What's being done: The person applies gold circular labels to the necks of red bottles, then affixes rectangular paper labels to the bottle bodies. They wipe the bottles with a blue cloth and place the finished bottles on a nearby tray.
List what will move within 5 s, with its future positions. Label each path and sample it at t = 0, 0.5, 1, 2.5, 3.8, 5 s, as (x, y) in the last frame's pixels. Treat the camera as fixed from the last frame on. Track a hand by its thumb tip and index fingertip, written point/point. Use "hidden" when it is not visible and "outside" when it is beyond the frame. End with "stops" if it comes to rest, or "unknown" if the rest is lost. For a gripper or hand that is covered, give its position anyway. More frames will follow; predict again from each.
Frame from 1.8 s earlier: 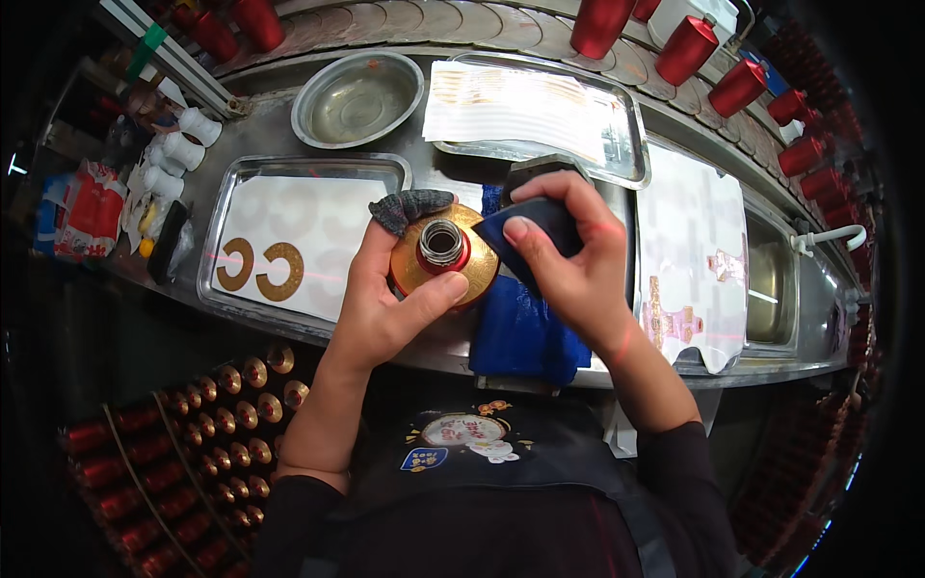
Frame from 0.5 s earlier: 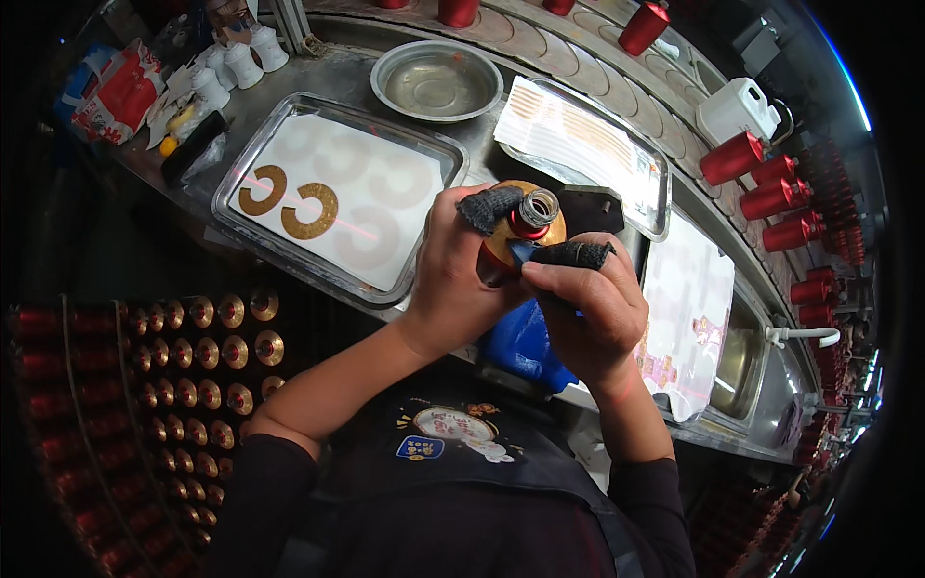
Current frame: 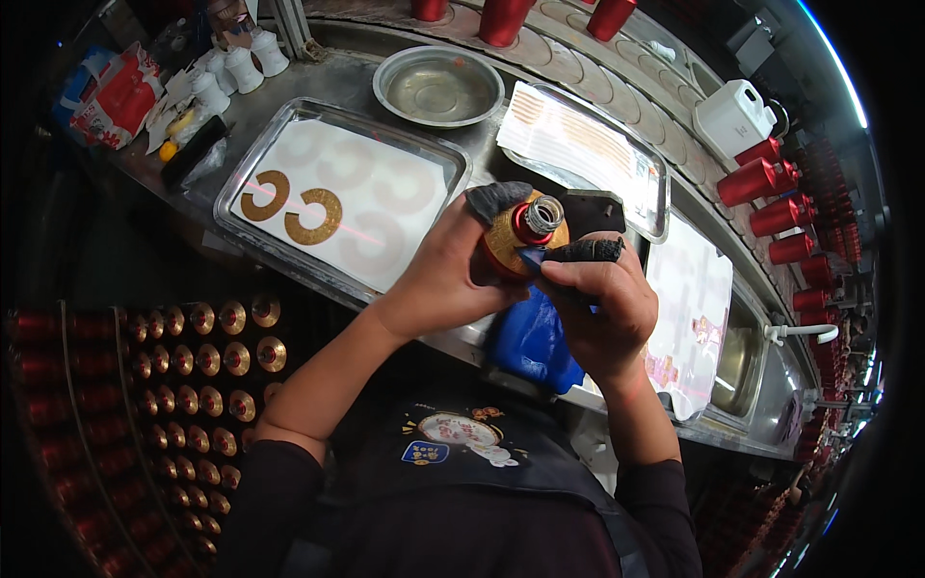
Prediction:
red bottle with gold shoulder: (520, 243) (512, 238) (507, 230) (497, 238) (498, 214) (573, 303)
blue plastic scraper: (541, 262) (538, 257) (497, 252) (564, 211) (492, 281) (579, 386)
left hand: (540, 301)/(525, 198) (533, 291)/(507, 189) (525, 268)/(493, 194) (496, 300)/(484, 200) (534, 261)/(476, 194) (604, 293)/(565, 231)
right hand: (545, 278)/(548, 266) (540, 273)/(550, 262) (501, 285)/(491, 272) (548, 199)/(555, 186) (508, 296)/(505, 283) (540, 390)/(590, 324)

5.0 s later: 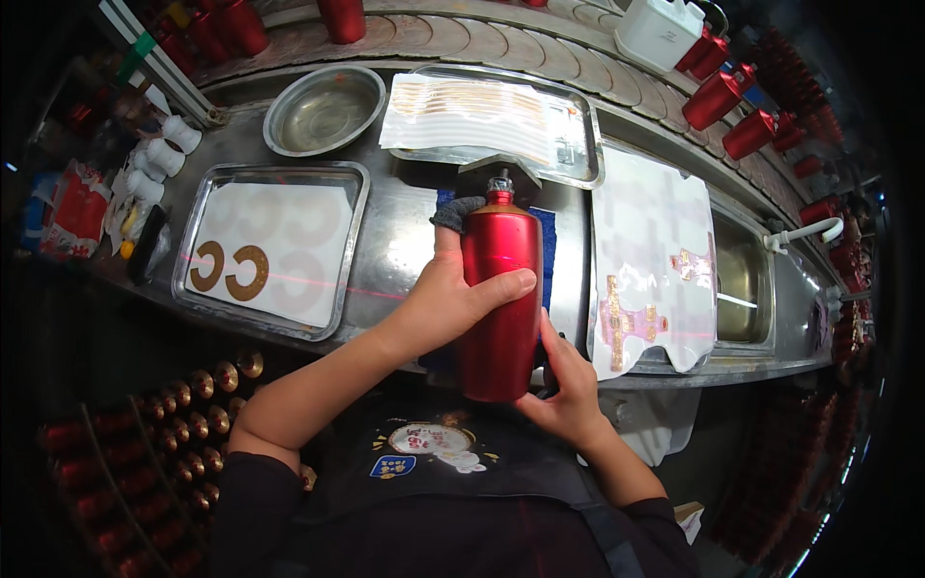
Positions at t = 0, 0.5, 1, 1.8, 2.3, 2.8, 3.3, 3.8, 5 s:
red bottle with gold shoulder: (500, 296) (493, 280) stops
blue plastic scraper: (549, 376) (532, 362) (575, 340) (649, 266) (543, 424) (546, 410) (560, 420) (548, 423) (543, 417)
thin gold strip decal: hidden hidden hidden (598, 180) (491, 361) (491, 352) (513, 358) (490, 358) (492, 352)
left hand: (531, 276)/(485, 218) (525, 266)/(468, 203) (401, 114)/(371, 104) (571, 161)/(552, 126) (461, 351)/(435, 324) (471, 350)/(454, 282) (489, 356)/(446, 273) (453, 341)/(436, 272) (456, 379)/(452, 350)
right hand: (511, 387)/(543, 307) (502, 369)/(530, 290) (550, 331)/(578, 270) (603, 201)/(611, 207) (520, 368)/(532, 374) (523, 357)/(532, 365) (538, 361)/(546, 370) (527, 363)/(534, 371) (524, 360)/(530, 368)

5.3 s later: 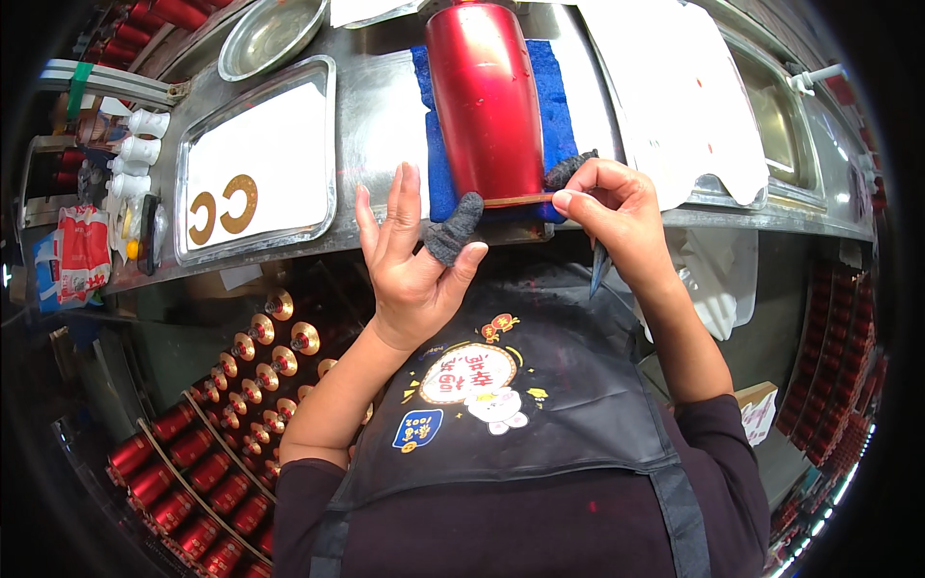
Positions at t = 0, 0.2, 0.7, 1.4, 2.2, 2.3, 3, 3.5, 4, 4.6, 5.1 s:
thin gold strip decal: (516, 199) (522, 198) (537, 197) (518, 201) (502, 203) (506, 203) (514, 202) (513, 204) (535, 197) (511, 202) hidden
left hand: (479, 247)/(460, 220) (483, 246)/(464, 225) (516, 210)/(525, 174) (477, 244)/(469, 209) (468, 243)/(452, 196) (469, 245)/(455, 207) (503, 210)/(496, 149) (473, 245)/(463, 210) (494, 225)/(515, 199) (468, 242)/(457, 206) (506, 211)/(521, 175)
right hand: (556, 197)/(568, 207) (555, 195)/(566, 205) (547, 201)/(552, 206) (561, 198)/(569, 204) (551, 200)/(558, 206) (552, 198)/(560, 204) (546, 199)/(551, 202) (563, 202)/(573, 209) (557, 194)/(564, 200) (557, 204)/(565, 208) (549, 195)/(552, 198)

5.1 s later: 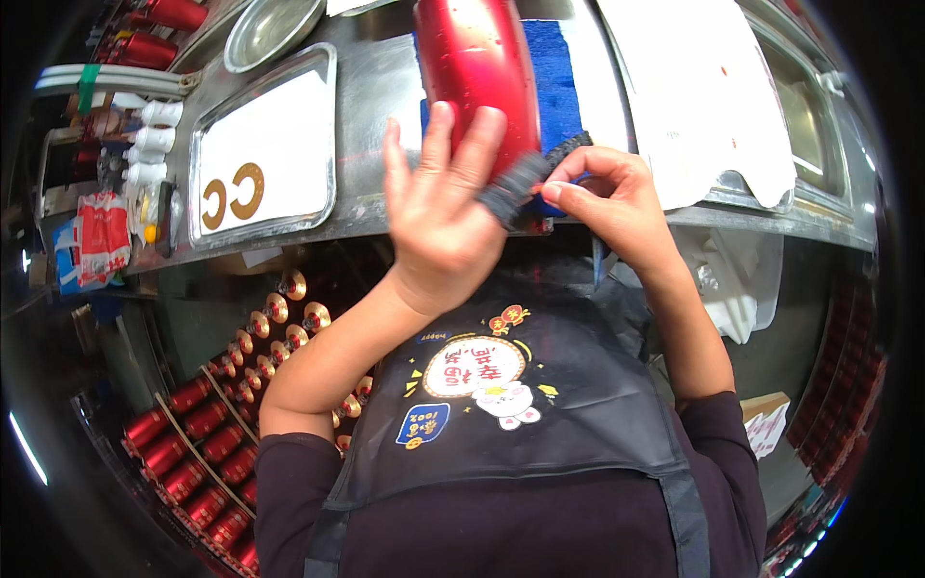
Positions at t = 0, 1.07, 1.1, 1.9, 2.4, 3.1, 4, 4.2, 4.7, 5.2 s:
blue plastic scraper: (597, 260) (585, 258) (586, 258) (525, 289) hidden hidden (536, 282) (536, 280) (533, 276) (572, 271)
thin gold strip decal: hidden (493, 194) (494, 194) (511, 193) (488, 197) (471, 200) (481, 198) (482, 198) (488, 191) (507, 181)
left hand: (504, 203)/(516, 167) (484, 210)/(503, 175) (488, 205)/(509, 167) (469, 197)/(451, 145) (461, 248)/(440, 200) (468, 242)/(455, 200) (465, 238)/(455, 196) (464, 237)/(453, 197) (464, 227)/(471, 195) (505, 214)/(505, 195)
right hand: (548, 188)/(551, 191) (537, 186)/(545, 191) (537, 186)/(546, 190) (490, 199)/(537, 170) (470, 207)/(532, 163) (486, 191)/(537, 159) (510, 190)/(538, 165) (510, 181)/(538, 166) (510, 183)/(533, 162) (569, 188)/(563, 158)

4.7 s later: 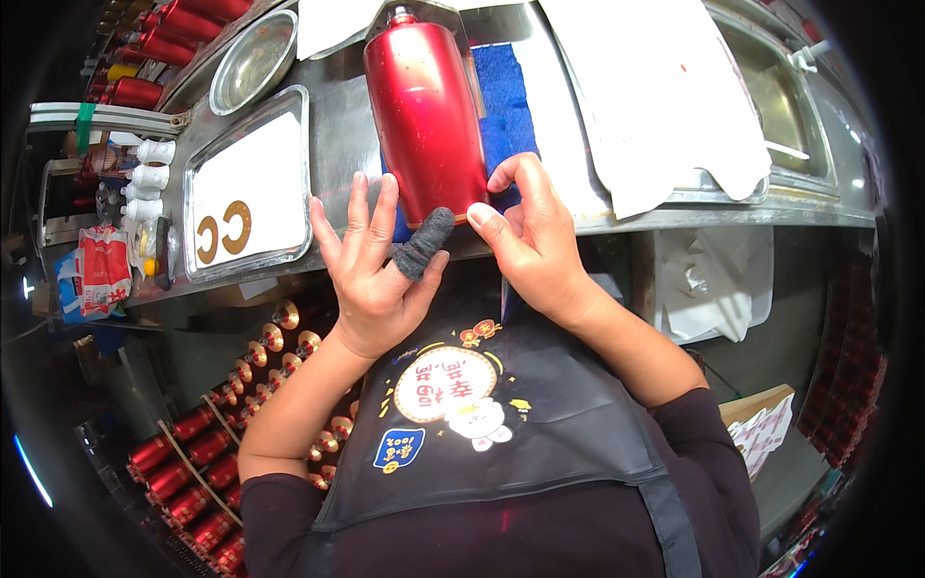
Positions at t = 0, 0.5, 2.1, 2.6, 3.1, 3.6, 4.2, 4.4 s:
red bottle with gold shoulder: (426, 123) (428, 114) (410, 117) (423, 134) (424, 138) (430, 141) (430, 138) (438, 138)
blue plastic scraper: (506, 296) (544, 288) hidden (732, 146) (663, 65) (688, 45) (684, 22) (676, 13)
thin gold strip decal: (458, 218) (471, 210) hidden (444, 234) (448, 236) stops
gold-lettered label decal: hidden hidden (751, 88) (704, 71) (642, 44) (631, 21) (612, 13) (609, 4)
left hand: (439, 254)/(442, 223) (475, 239)/(473, 221) (416, 181)/(392, 118) (454, 226)/(424, 155) (460, 233)/(425, 157) (465, 235)/(438, 161) (466, 236)/(422, 158) (469, 234)/(420, 152)
right hand: (478, 209)/(499, 187) (535, 208)/(527, 179) (411, 261)/(406, 243) (706, 95)/(711, 75) (613, 28)/(646, 10) (650, 19)/outside outside outside

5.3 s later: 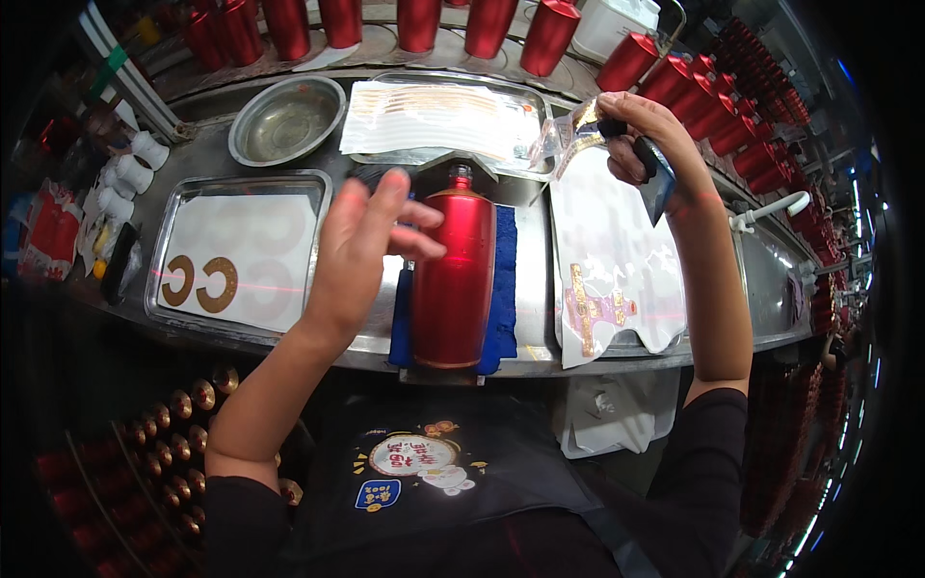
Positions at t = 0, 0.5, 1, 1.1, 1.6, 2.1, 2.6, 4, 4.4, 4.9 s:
blue plastic scraper: (653, 182) (548, 355) (523, 393) (526, 388) (529, 394) (518, 388) hidden hidden hidden (529, 372)
gold-lettered label decal: (568, 137) (461, 252) (464, 288) (463, 287) (460, 291) (458, 287) (460, 290) (462, 277) (462, 286) (460, 291)
left hand: (394, 175)/(411, 189) (425, 273)/(399, 250) (401, 314)/(384, 286) (399, 315)/(383, 283) (393, 311)/(379, 281) (396, 314)/(382, 290) (443, 334)/(442, 268) (445, 334)/(445, 260) (431, 338)/(418, 249) (440, 344)/(429, 249)
right hand: (609, 94)/(600, 109) (538, 267)/(526, 281) (514, 312)/(504, 322) (515, 313)/(504, 322) (515, 320)/(508, 328) (506, 318)/(502, 320) (463, 336)/(475, 262) (473, 319)/(475, 250) (480, 334)/(484, 252) (472, 347)/(477, 254)

